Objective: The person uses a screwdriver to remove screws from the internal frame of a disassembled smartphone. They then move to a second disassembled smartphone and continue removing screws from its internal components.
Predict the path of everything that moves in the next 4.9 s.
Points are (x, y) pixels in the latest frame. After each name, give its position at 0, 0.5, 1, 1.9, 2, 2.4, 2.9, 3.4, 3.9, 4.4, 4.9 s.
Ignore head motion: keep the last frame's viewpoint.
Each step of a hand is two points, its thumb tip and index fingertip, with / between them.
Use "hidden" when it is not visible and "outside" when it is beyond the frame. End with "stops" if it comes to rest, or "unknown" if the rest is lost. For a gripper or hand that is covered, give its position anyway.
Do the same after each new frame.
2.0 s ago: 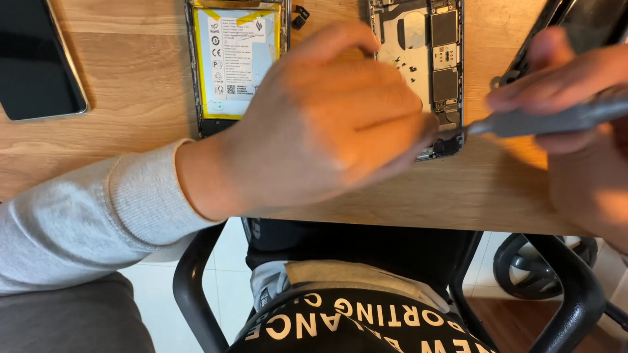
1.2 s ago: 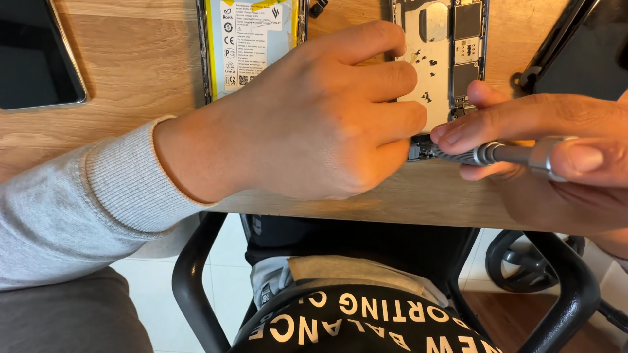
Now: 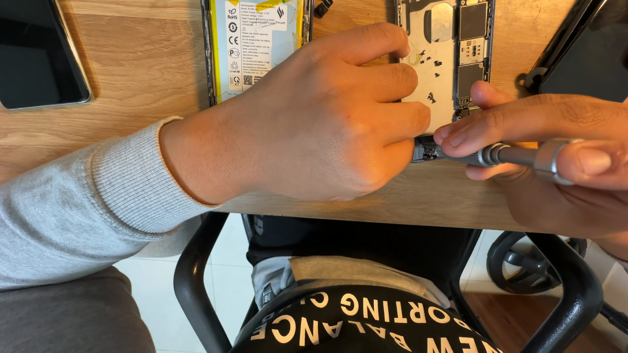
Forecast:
silver precision screwdriver: (496, 154) (487, 165) (467, 161) (489, 160) (476, 166) (484, 160) (480, 167) (491, 142) (490, 129) (482, 113) (554, 120)
left hand: (410, 99)/(362, 145) (412, 99)/(362, 147) (423, 107)/(383, 144) (417, 101)/(362, 146) (420, 103)/(364, 147) (418, 103)/(369, 144) (419, 103)/(367, 146) outside outside (376, 215)/(408, 211) (441, 178)/(430, 159)
right hand: (535, 124)/(452, 148) (544, 175)/(465, 146) (488, 173)/(436, 144) (543, 167)/(469, 150) (500, 193)/(465, 169) (490, 204)/(513, 166) (542, 182)/(466, 138) (484, 156)/(574, 129) (480, 133)/(572, 95) (531, 82)/(464, 117) (530, 114)/(530, 113)

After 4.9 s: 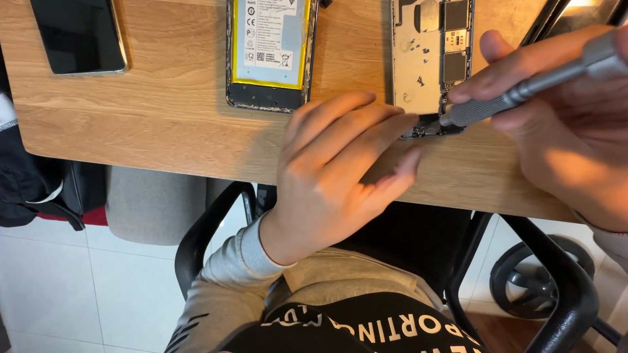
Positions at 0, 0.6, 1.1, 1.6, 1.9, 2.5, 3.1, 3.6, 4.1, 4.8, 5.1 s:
silver precision screwdriver: (514, 95) (506, 90) (485, 124) (477, 130) (475, 133) (465, 154) (467, 134) (467, 128) (465, 131) stops
left hand: (419, 142)/(408, 121) (402, 84)/(415, 63) (365, 154)/(384, 153) (377, 152)/(397, 143) (373, 156)/(397, 143) (375, 149)/(399, 137) (374, 148)/(400, 135) (378, 143)/(402, 134) (367, 150)/(399, 136) (382, 158)/(406, 132) (377, 157)/(406, 132)
right hand: (496, 92)/(494, 89) (511, 80)/(530, 60) (529, 107)/(475, 122) (529, 108)/(479, 149) (524, 112)/(464, 132) (521, 153)/(453, 144) (525, 138)/(466, 128) (461, 154)/(519, 124) (497, 129)/(465, 126) (466, 149)/(480, 125) (509, 140)/(447, 121)

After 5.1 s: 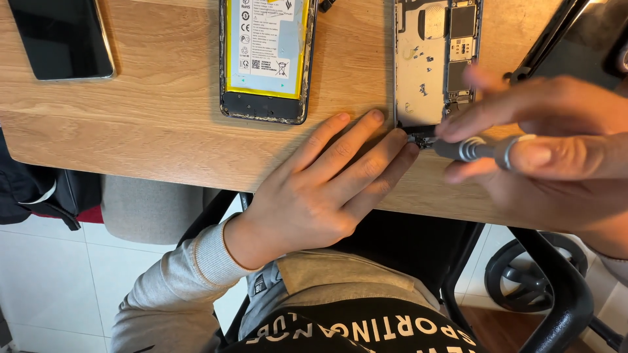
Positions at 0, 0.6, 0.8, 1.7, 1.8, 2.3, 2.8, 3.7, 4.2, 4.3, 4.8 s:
silver precision screwdriver: (471, 149) (485, 149) (516, 145) (500, 140) (501, 140) (506, 147) (505, 154) (502, 152) (498, 150) (496, 148) (492, 149)
left hand: (382, 175)/(413, 148) (378, 172)/(409, 148) (404, 174)/(405, 146) (406, 164)/(411, 146) (402, 166)/(398, 164) (394, 168)/(399, 159) (382, 166)/(401, 153) (387, 166)/(402, 154) (383, 168)/(401, 152) stops
right hand: (519, 158)/(454, 133) (540, 135)/(462, 142) (507, 137)/(478, 150) (513, 150)/(541, 147) (511, 153)/(549, 144) (575, 115)/(488, 138) (509, 163)/(505, 136) (547, 120)/(482, 150) (546, 140)/(496, 155) (537, 138)/(515, 170) (544, 162)/(468, 141)

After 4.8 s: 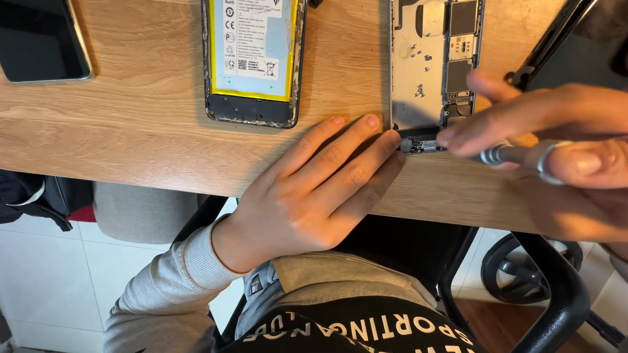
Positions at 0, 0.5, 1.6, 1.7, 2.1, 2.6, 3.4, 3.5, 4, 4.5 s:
right hand: (551, 170)/(469, 144) (561, 172)/(474, 147) (552, 118)/(477, 143) (570, 119)/(476, 147) (541, 161)/(473, 152) (499, 195)/(525, 169) (533, 168)/(481, 153) (517, 183)/(495, 144) (555, 180)/(485, 126) (521, 151)/(536, 139)

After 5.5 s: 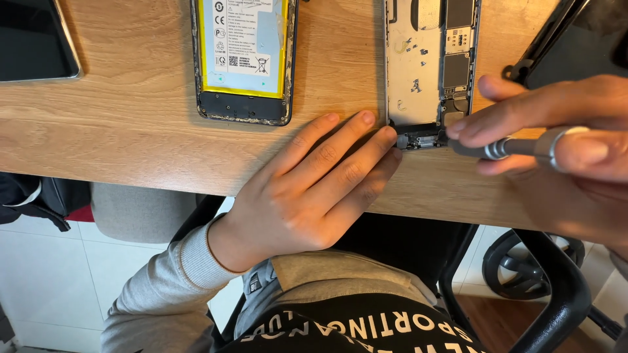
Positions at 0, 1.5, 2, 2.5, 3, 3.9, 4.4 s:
silver precision screwdriver: (498, 148) (531, 122) (532, 139) (523, 148) (519, 151) (515, 154) (511, 155)
left hand: (383, 171)/(395, 156) (380, 147)/(401, 133) (372, 159)/(385, 148) (385, 167)/(396, 139) (377, 162)/(403, 148) (371, 162)/(403, 147) (372, 162)/(404, 147)
right hand: (551, 136)/(477, 140) (512, 126)/(514, 112) (514, 126)/(512, 156) (535, 119)/(513, 130) (526, 142)/(512, 148) (584, 147)/(500, 140) (587, 152)/(495, 142)

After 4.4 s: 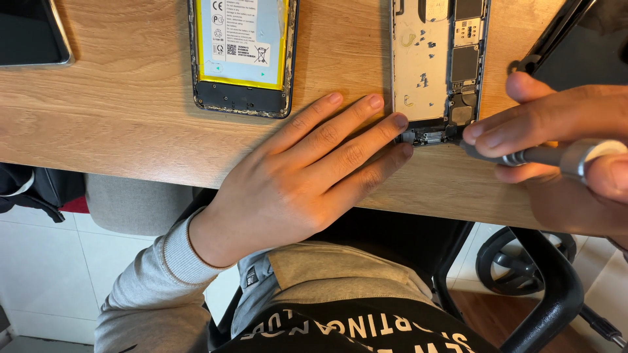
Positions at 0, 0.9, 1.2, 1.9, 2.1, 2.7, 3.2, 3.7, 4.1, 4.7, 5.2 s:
silver precision screwdriver: (516, 156) (522, 157) (518, 157) (530, 187) (515, 167) (509, 175) (523, 191) (549, 160) (551, 161) (575, 158) (572, 136)
left hand: (375, 161)/(408, 145) (373, 160)/(406, 147) (374, 160)/(406, 147) (371, 159)/(403, 146) (371, 160)/(403, 147) (371, 160)/(405, 145) (371, 160)/(406, 145) (372, 158)/(405, 143) (374, 157)/(404, 144) (372, 161)/(405, 143) (463, 170)/(459, 160)
right hand: (596, 155)/(499, 142) (535, 203)/(538, 134) (522, 195)/(516, 144) (582, 210)/(489, 176) (605, 207)/(505, 169) (557, 211)/(498, 163) (576, 206)/(493, 166) (598, 160)/(510, 171) (612, 166)/(513, 166) (613, 138)/(535, 140) (568, 130)/(560, 114)

